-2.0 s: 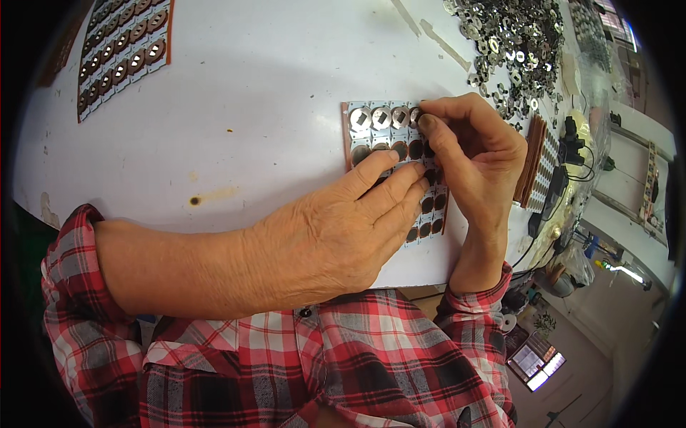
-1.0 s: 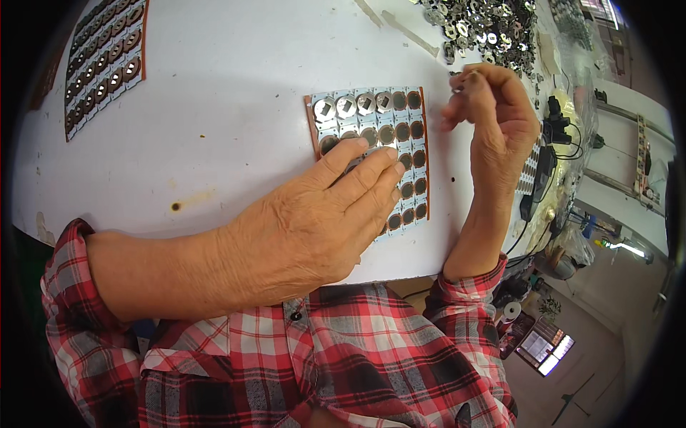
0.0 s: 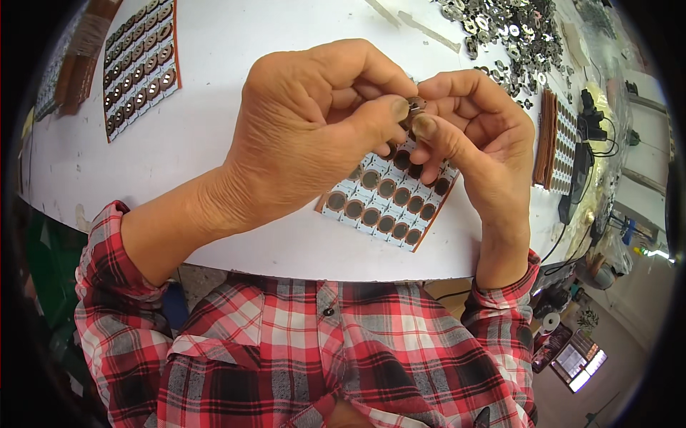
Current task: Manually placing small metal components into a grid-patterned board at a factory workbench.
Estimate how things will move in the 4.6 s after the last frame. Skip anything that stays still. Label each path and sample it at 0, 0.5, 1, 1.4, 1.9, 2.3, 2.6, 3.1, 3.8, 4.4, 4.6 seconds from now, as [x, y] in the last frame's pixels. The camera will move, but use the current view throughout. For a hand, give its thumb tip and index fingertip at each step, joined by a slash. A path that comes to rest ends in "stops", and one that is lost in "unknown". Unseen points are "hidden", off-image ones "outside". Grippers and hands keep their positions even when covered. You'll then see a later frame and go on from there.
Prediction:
small metal battery clip: [417, 102] [417, 102] [400, 106] [400, 106] [403, 106] [403, 106] [403, 106] [402, 103] [402, 99] hidden hidden
small metal battery clip: [415, 108] [465, 103] [463, 96] [427, 102] [422, 106] stops
small metal battery clip: [411, 110] [394, 77] hidden hidden hidden hidden hidden [421, 128] [442, 102] [436, 104] [431, 106]
left hand: [405, 111]/[415, 100] [369, 79]/[397, 66] [350, 204]/[363, 186] [371, 209]/[378, 189] [386, 205]/[378, 193] [389, 209]/[379, 194] [382, 198]/[388, 177] [396, 137]/[412, 103] [352, 246]/[407, 154] [356, 245]/[411, 156] [358, 247]/[407, 158]
right hand: [420, 120]/[421, 88] [474, 101]/[466, 51] [472, 95]/[459, 76] [438, 101]/[437, 85] [432, 107]/[430, 97] [431, 108]/[429, 96] [436, 107]/[435, 84] [445, 136]/[430, 110] [450, 103]/[451, 97] [445, 106]/[441, 94] [438, 113]/[435, 101]

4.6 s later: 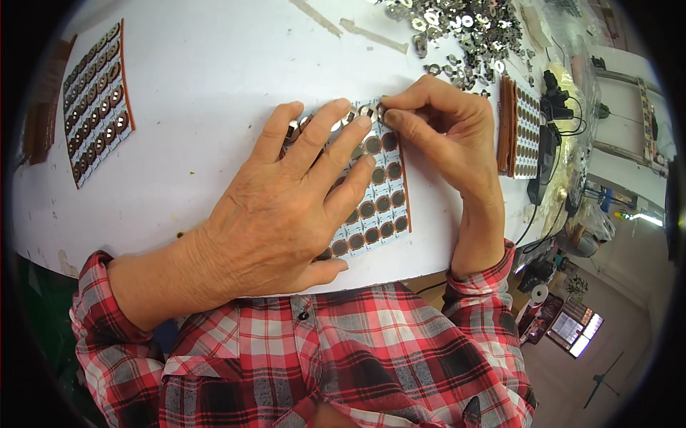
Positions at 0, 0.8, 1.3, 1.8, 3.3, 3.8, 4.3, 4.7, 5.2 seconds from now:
light blue circuit board with round pads: [347, 179] [342, 162] [352, 150] [340, 154] [356, 145] [350, 149] [337, 154] [337, 154] [352, 152]
small metal battery clip: [367, 112] [357, 93] [367, 78] [358, 74] [364, 75] [358, 76] [335, 83] [335, 83] [358, 79]
small metal battery clip: [383, 111] [375, 91] [379, 72] [359, 72] [377, 71] [368, 71] [344, 79] [344, 79] [374, 76]
small metal battery clip: hidden [401, 91] [378, 103] [320, 125] [309, 130] [309, 133] [306, 132] stops
small metal battery clip: hidden hidden hidden hidden [408, 80] [358, 113] [225, 150] [286, 135] [367, 124]
left hand: [325, 258]/[360, 169] [321, 246]/[355, 150] [343, 222]/[363, 105] [316, 174]/[332, 69] [300, 162]/[349, 77] [328, 142]/[351, 54] [256, 15]/[275, 11] [270, 15]/[279, 17] [311, 124]/[324, 91]
right hand: [391, 117]/[386, 105] [409, 86]/[400, 70] [387, 104]/[386, 85] [329, 124]/[326, 111] [419, 87]/[410, 73] [369, 113]/[363, 95] [301, 151]/[277, 141] [251, 154]/[234, 144] [377, 117]/[363, 91]

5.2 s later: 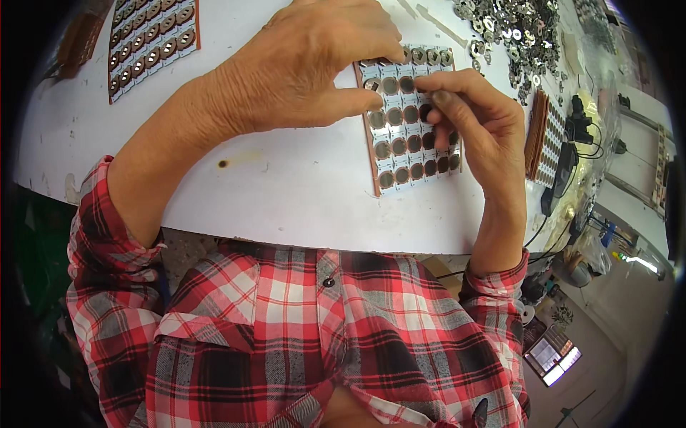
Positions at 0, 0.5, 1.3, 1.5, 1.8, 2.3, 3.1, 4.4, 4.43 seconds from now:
small metal battery clip: [426, 97] [392, 91] [390, 88] [392, 88] [392, 87] [392, 87] [389, 93] hidden hidden
small metal battery clip: hidden hidden [479, 79] [479, 79] [485, 71] [410, 88] [410, 90] hidden hidden
left hand: [378, 85]/[404, 57] [364, 99]/[392, 52] [354, 117]/[403, 57] [353, 114]/[408, 59] [355, 115]/[407, 61] [377, 114]/[414, 47] [353, 120]/[411, 67] [361, 123]/[421, 82] [359, 124]/[419, 83]
right hand: [435, 93]/[425, 70] [405, 91]/[403, 79] [417, 90]/[413, 76] [485, 89]/[483, 78] [488, 82]/[481, 71] [422, 93]/[418, 80] [453, 81]/[451, 68] [459, 86]/[457, 73] [447, 88]/[444, 75]

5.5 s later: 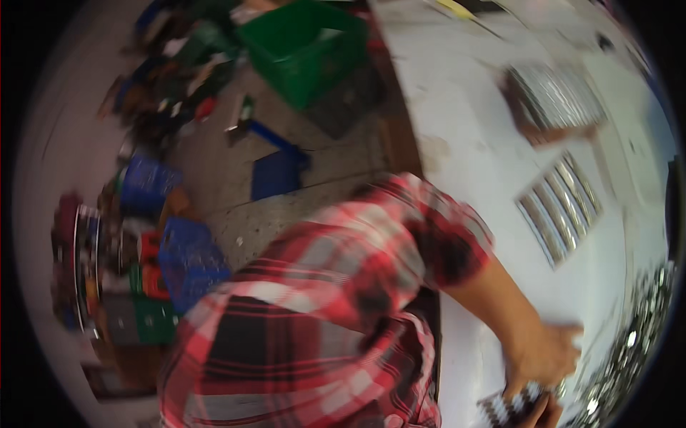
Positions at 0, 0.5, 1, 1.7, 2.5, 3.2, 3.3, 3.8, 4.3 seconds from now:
light blue circuit board with round pads: [514, 407] hidden hidden hidden hidden [534, 389] [532, 389] stops
small metal battery clip: hidden hidden hidden hidden hidden [559, 386] [556, 385] [550, 381] [546, 381]
left hand: [507, 395]/[540, 381] [517, 396]/[557, 388] [531, 380]/[581, 358] [560, 390]/[611, 366] [540, 368]/[583, 356] [532, 375]/[569, 370] [520, 378]/[564, 375] [514, 373]/[558, 374] [510, 374]/[555, 377]
right hand: [545, 398]/[545, 397] [572, 363]/[571, 366] [553, 269]/[559, 272] [475, 270]/[494, 268] [583, 312]/[593, 301] [558, 389]/[567, 382] [557, 389]/[564, 382] [550, 387]/[560, 380] [547, 387]/[553, 379]

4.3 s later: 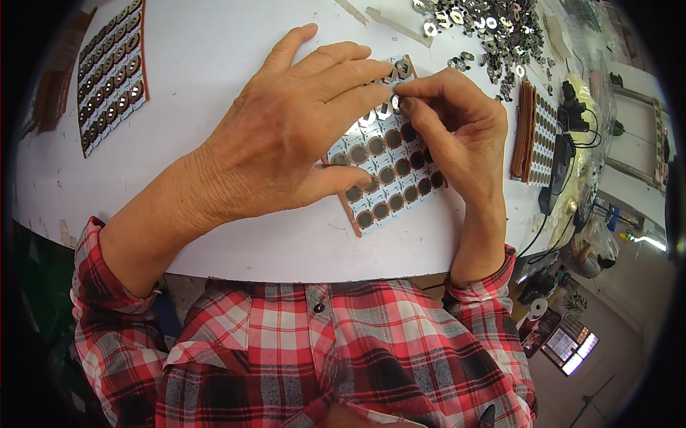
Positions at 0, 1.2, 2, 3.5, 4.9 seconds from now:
light blue circuit board with round pads: [383, 141] [372, 151] [370, 143] [357, 126] [346, 126]
small metal battery clip: hidden [385, 82] [380, 73] [368, 51] hidden
small metal battery clip: [402, 68] [401, 78] [394, 70] [383, 48] [360, 45]
small metal battery clip: [399, 104] [393, 112] [388, 106] [378, 81] [360, 75]
small metal battery clip: hidden [466, 63] [422, 99] [394, 76] [372, 72]
small metal battery clip: hidden hidden [460, 49] [460, 49] [327, 131]
left hand: [342, 168]/[386, 95] [337, 200]/[378, 123] [332, 200]/[376, 135] [307, 193]/[368, 110] [297, 102]/[351, 86]
right hand: [411, 103]/[403, 91] [465, 79]/[464, 65] [434, 98]/[427, 79] [476, 76]/[472, 63] [340, 126]/[335, 115]

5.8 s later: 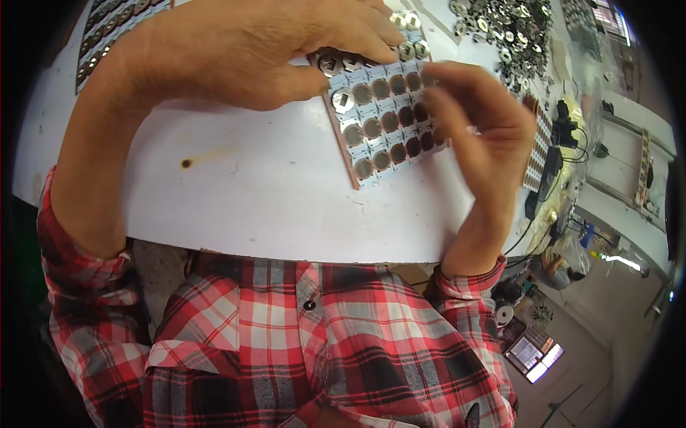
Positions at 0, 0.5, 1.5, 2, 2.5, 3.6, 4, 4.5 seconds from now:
light blue circuit board with round pads: [386, 94] [392, 95] [392, 95] [392, 95] [389, 98] [394, 107] stops
small metal battery clip: [412, 20] [419, 26] [419, 26] [419, 26] [411, 28] [416, 33] stops
small metal battery clip: [330, 64] [340, 65] [340, 65] [340, 65] [340, 72] [344, 79] stops
small metal battery clip: [353, 61] [361, 63] [361, 63] [361, 63] [360, 69] [364, 77] stops
small metal battery clip: [406, 51] [413, 55] [413, 55] [413, 55] [408, 58] hidden hidden [416, 65]
small metal battery clip: [342, 101] [351, 100] [351, 100] [351, 100] [353, 107] [356, 115] stops
small metal battery clip: hidden [470, 120] [462, 115] [455, 114] [392, 108] [373, 110] stops
left hand: [325, 71]/[416, 67] [332, 76]/[418, 67] [348, 76]/[424, 76] [368, 72]/[450, 77] [336, 79]/[413, 63] [343, 92]/[405, 77] [349, 100]/[424, 79] [355, 101]/[423, 93]
right hand: [433, 98]/[434, 73] [480, 120]/[479, 115] [473, 107]/[469, 92] [464, 121]/[469, 118] [411, 113]/[405, 98] [396, 110]/[388, 102] [392, 113]/[385, 102] [470, 104]/[463, 86]

